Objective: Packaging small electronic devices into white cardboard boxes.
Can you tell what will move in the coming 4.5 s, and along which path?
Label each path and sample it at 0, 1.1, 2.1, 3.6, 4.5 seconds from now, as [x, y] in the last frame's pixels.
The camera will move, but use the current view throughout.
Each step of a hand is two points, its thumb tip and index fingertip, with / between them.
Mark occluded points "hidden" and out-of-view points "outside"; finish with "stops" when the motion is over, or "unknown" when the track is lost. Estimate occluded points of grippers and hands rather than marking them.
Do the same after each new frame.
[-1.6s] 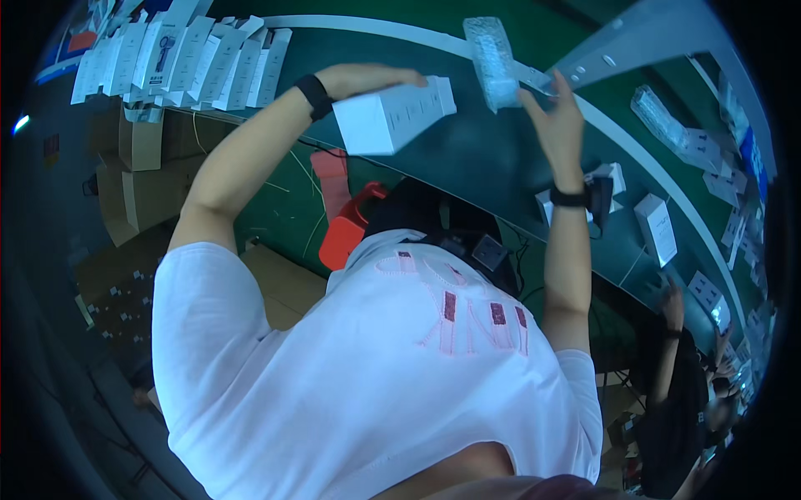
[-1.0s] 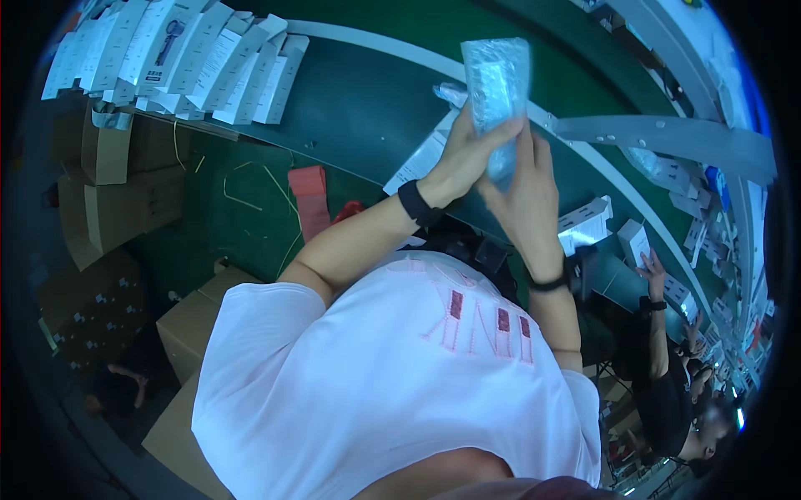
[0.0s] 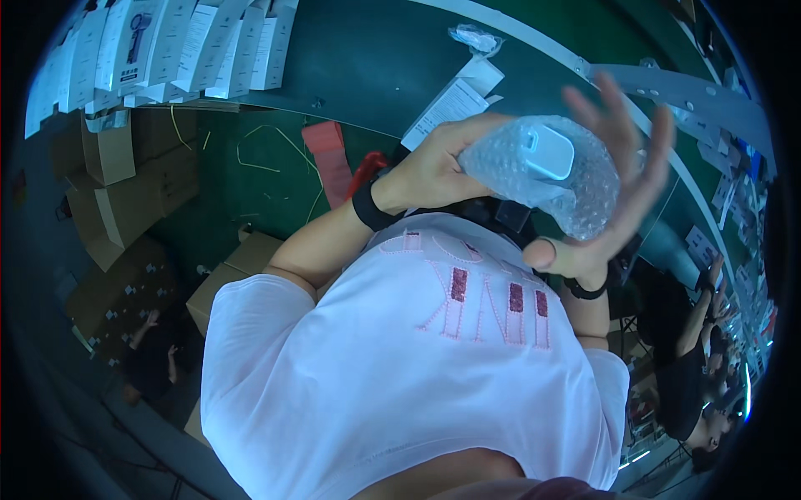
white cardboard box: [451, 110] [460, 157] [388, 131] [441, 200] [477, 209]
bubble-wrapped handheld fan: [544, 169] [532, 74] [413, 111] [500, 132] hidden
left hand: [503, 194]/[524, 129] [460, 98]/[451, 110] [378, 100]/[391, 93] [453, 126]/[460, 75] [496, 191]/[515, 135]
right hand: [525, 269]/[664, 104] [586, 31]/[576, 18] [416, 118]/[401, 101] [560, 177]/[581, 37] [541, 191]/[542, 149]

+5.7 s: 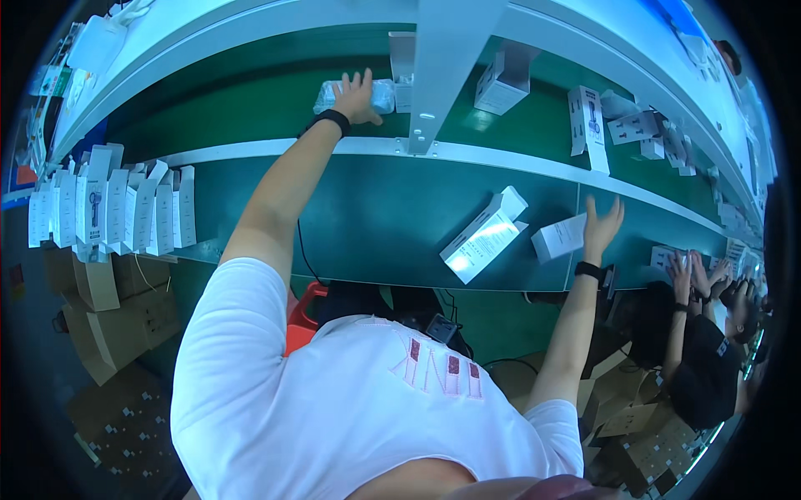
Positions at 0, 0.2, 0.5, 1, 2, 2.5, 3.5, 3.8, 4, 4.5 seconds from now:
bubble-wrapped handheld fan: [354, 96] [354, 96] [354, 96] [354, 96] [354, 96] [354, 96] [354, 96] [354, 96] [253, 118] [132, 232]
white cardboard box: [482, 237] [482, 237] [482, 237] [482, 237] [454, 231] [479, 249] [479, 249] [479, 249] [479, 249] hidden
white cardboard box: [402, 71] [402, 71] [316, 119] [394, 213] [369, 192] [357, 211] stops
white cardboard box: [504, 79] [504, 79] [522, 134] [431, 214] [398, 206] [402, 217] stops
white cardboard box: [587, 125] [587, 125] [587, 125] [587, 114] [426, 208] [471, 203] [435, 228] stops
white cardboard box: [633, 127] [633, 127] [633, 127] [633, 127] [633, 127] [622, 123] [615, 105] [605, 166] [567, 227] [262, 222]
left hand: [374, 126]/[369, 74] [389, 93]/[371, 57] [305, 142]/[296, 120] [387, 209]/[361, 188] [391, 225]/[338, 194] [452, 258]/[459, 206] [332, 232]/[279, 185] [261, 130]/[254, 79] [284, 106]/[297, 74] [179, 181]/[183, 166]
right hand: [596, 197]/[619, 197] [499, 104]/[506, 80] [539, 137]/[545, 125] [574, 119]/[612, 128] [454, 226]/[465, 213] [613, 122]/[624, 126] [609, 129]/[630, 134] [599, 210]/[617, 197] [574, 281]/[604, 256] [295, 246]/[292, 201]

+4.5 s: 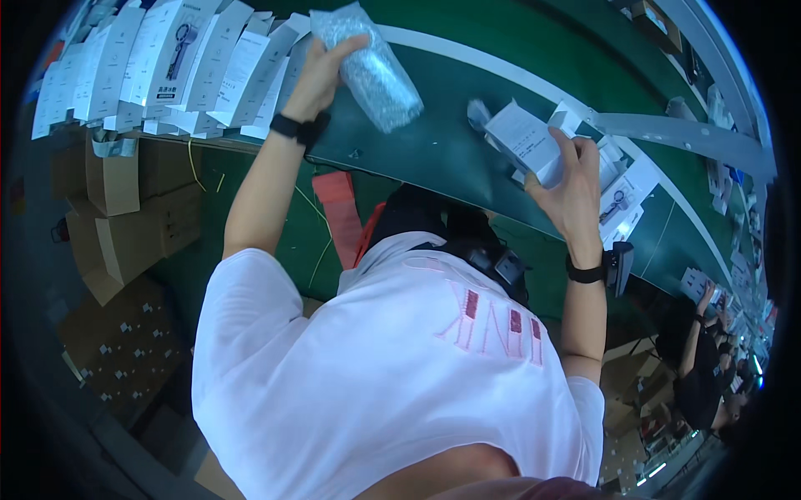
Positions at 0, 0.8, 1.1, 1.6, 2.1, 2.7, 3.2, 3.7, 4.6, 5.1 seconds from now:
bubble-wrapped handheld fan: [373, 72] [365, 84] [385, 117] [369, 97] [537, 174] [549, 80] [455, 97] [398, 135] [473, 161] [513, 177]
white cardboard box: [526, 140] [478, 115] [478, 115] [478, 115] [478, 115] [478, 169] [432, 180] [381, 133] [442, 209] [453, 213]
left hand: [364, 40]/[358, 26] [296, 106]/[343, 92] [268, 125]/[314, 91] [273, 120]/[319, 88] [475, 131]/[496, 174] [467, 96]/[468, 111] [418, 119]/[449, 121] [342, 123]/[358, 103] [421, 120]/[465, 162] [404, 239]/[412, 126]
right hand: [539, 176]/[557, 132] [458, 75]/[498, 15] [354, 115]/[359, 42] [419, 192]/outside [556, 153]/[555, 87] [629, 41]/[605, 26] [441, 52]/[430, 49] [419, 36]/[412, 27] [457, 169]/[451, 162] [585, 188]/[604, 93]

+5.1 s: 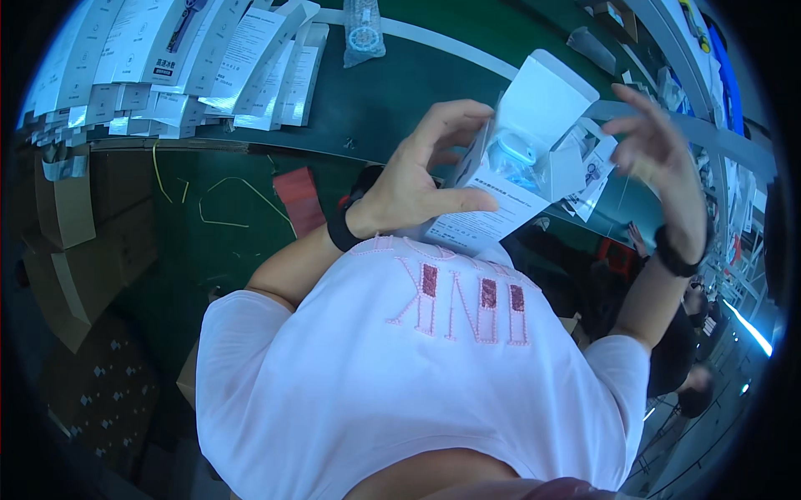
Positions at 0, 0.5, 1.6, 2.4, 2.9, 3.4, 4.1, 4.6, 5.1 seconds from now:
white cardboard box: [524, 139] [524, 139] [524, 139] [524, 139] [524, 139] [489, 125] [468, 167] [475, 168] [504, 161]
white cardboard box: [503, 187] [502, 193] [613, 187] hidden hidden hidden hidden hidden hidden
bubble-wrapped handheld fan: hidden hidden [535, 19] [600, 106] [608, 172] [627, 199] [630, 155] [620, 106] [638, 109]
left hand: [491, 210]/[482, 113] [517, 181]/[515, 125] [526, 30]/[522, 13] [571, 187]/[565, 114] [538, 127]/[511, 104] [483, 80]/[494, 87] [489, 115]/[499, 141] [484, 111]/[497, 126] [509, 117]/[526, 135]
right hand: [622, 161]/[613, 95] [550, 174]/[535, 141] [635, 190]/[644, 192] [630, 156]/[652, 143] [639, 172]/[620, 149] [644, 191]/[633, 163] [670, 149]/[659, 132] [679, 103]/[666, 82] [685, 113]/[679, 99]

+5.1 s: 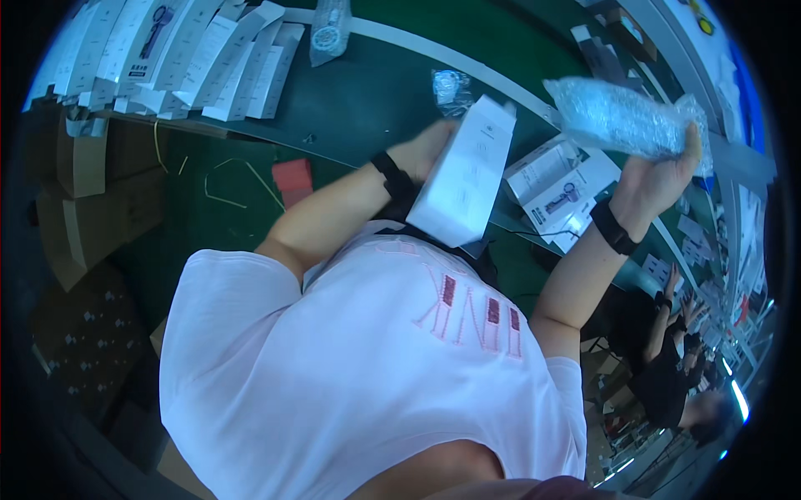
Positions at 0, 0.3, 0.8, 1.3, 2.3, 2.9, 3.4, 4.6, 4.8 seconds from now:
white cardboard box: [463, 172] [467, 178] [452, 199] [357, 160] [429, 194] [442, 188] [468, 204] [624, 213] [624, 213]
bubble-wrapped handheld fan: [626, 121] [578, 100] [469, 159] [355, 115] hidden hidden hidden hidden hidden
left hand: [471, 123]/[493, 147] [491, 87]/[505, 107] [447, 116]/[467, 118] [305, 100]/[339, 94] [402, 179]/[431, 136] [430, 161]/[444, 109] [484, 170]/[509, 143] [478, 103]/[459, 55] [483, 120]/[474, 66]
right hand: [689, 129]/[683, 111] [668, 91]/[649, 64] [480, 169]/[478, 155] [445, 82]/[458, 72] [453, 140]/[445, 111] [486, 145]/[470, 126] [519, 196]/[513, 163] [565, 44]/[590, 41] [568, 49]/[577, 39]

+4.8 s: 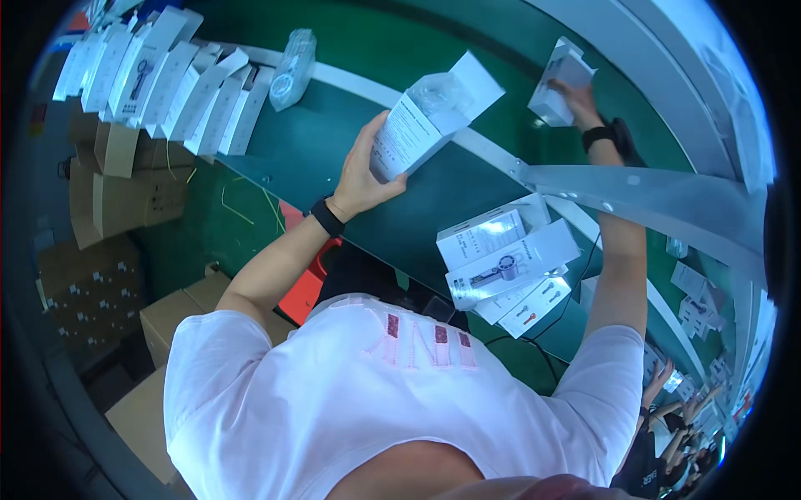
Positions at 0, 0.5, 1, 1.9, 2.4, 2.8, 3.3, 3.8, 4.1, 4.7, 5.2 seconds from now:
bubble-wrapped handheld fan: [292, 69] [292, 69] [292, 69] [292, 69] [292, 69] [287, 70] [269, 142] [211, 199] [311, 243] [411, 110] [280, 165]
white cardboard box: [423, 122] [449, 232] [607, 294] [615, 279] stops
white cardboard box: [561, 85] [662, 234] [601, 403] [544, 334] [411, 249] [360, 169] [296, 154] [296, 154] [296, 154] [329, 220] [266, 234]
left hand: [402, 174]/[384, 113] [373, 253]/[407, 185] [611, 319]/[608, 275] [440, 307]/[457, 275] [282, 169]/[285, 149] [302, 72]/[266, 58] [255, 175]/[272, 143] [201, 226]/[246, 197] [284, 264]/[323, 226] [350, 144]/[363, 141] [274, 156]/[308, 175]
right hand: [546, 81]/[564, 71] [629, 240]/[673, 239] [569, 390]/[587, 421] [511, 370]/[590, 346] [429, 220]/[447, 237] [362, 194]/[453, 165] [303, 141]/[352, 91] [195, 221]/[164, 194] [308, 215]/[340, 186] [457, 62]/[480, 48] [263, 122]/[288, 118]

